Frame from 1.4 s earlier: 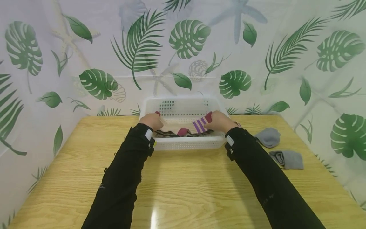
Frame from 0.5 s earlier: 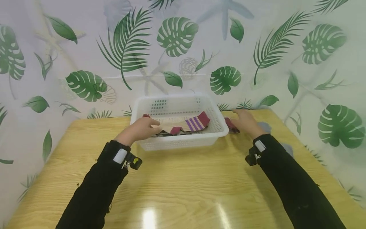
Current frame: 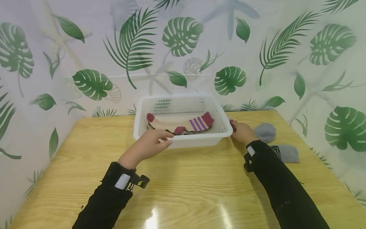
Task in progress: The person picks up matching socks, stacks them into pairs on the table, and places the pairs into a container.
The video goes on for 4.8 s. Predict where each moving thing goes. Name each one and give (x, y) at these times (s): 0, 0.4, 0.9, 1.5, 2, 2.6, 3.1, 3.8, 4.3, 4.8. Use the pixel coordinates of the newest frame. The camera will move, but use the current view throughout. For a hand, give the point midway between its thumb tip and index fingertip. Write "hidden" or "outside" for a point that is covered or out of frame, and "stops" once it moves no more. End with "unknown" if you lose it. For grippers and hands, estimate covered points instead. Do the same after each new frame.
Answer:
beige sock with purple stripes: (232, 125) (237, 124) (237, 113) (209, 125) (188, 116) (182, 121) (181, 125) stops
left hand: (180, 137) (179, 139) (188, 142) (194, 145) (160, 112) (164, 117) (165, 123) (182, 132) (182, 125) (167, 149)
right hand: (232, 126) (242, 118) (241, 92) (229, 86) (227, 92) (215, 107) (214, 117) unknown

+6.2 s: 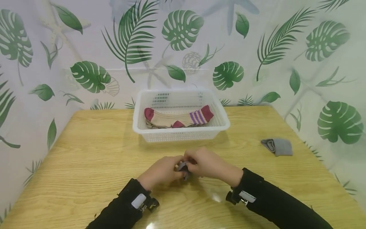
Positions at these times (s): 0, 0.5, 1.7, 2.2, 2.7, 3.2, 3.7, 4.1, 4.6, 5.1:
gray sock: (184, 169) (190, 161) (193, 172) (191, 176) (185, 171) (180, 166) (178, 168) (181, 168) (194, 171) (194, 171)
gray sock: (278, 147) (278, 147) (278, 147) (278, 147) (278, 147) (278, 147) (278, 147) (278, 147) (278, 147) (268, 144)
left hand: (192, 165) (181, 157) (195, 185) (182, 180) (176, 185) (163, 174) (159, 179) (158, 170) (160, 152) (157, 156)
right hand: (192, 161) (200, 148) (195, 153) (205, 151) (206, 148) (213, 164) (210, 166) (217, 157) (217, 147) (268, 143)

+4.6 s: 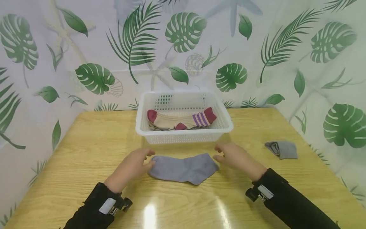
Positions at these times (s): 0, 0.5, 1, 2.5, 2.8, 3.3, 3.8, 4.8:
gray sock: (283, 149) (272, 146) (246, 146) (190, 149) (189, 153) (185, 165) (185, 165) (184, 169)
left hand: (162, 153) (159, 157) (170, 159) (195, 157) (177, 152) (171, 179) (170, 173) (164, 154)
right hand: (219, 149) (272, 146) (247, 141) (199, 135) (213, 130) (220, 167) (221, 165) (211, 149)

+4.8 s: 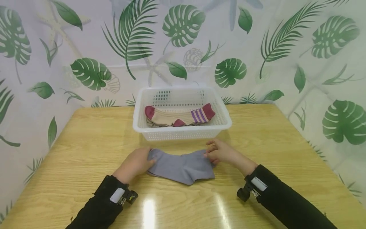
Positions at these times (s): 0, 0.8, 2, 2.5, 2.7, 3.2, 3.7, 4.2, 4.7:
gray sock: hidden hidden (182, 173) (181, 169) (180, 170) (178, 169) (178, 138) (177, 109) hidden
gray sock: (182, 167) (181, 167) (181, 165) (181, 165) (181, 166) (181, 166) (180, 136) (178, 108) hidden
left hand: (162, 151) (161, 154) (160, 154) (160, 155) (161, 156) (160, 158) (156, 129) (158, 104) unknown
right hand: (209, 146) (210, 155) (210, 151) (211, 152) (211, 155) (211, 154) (216, 130) (211, 100) unknown

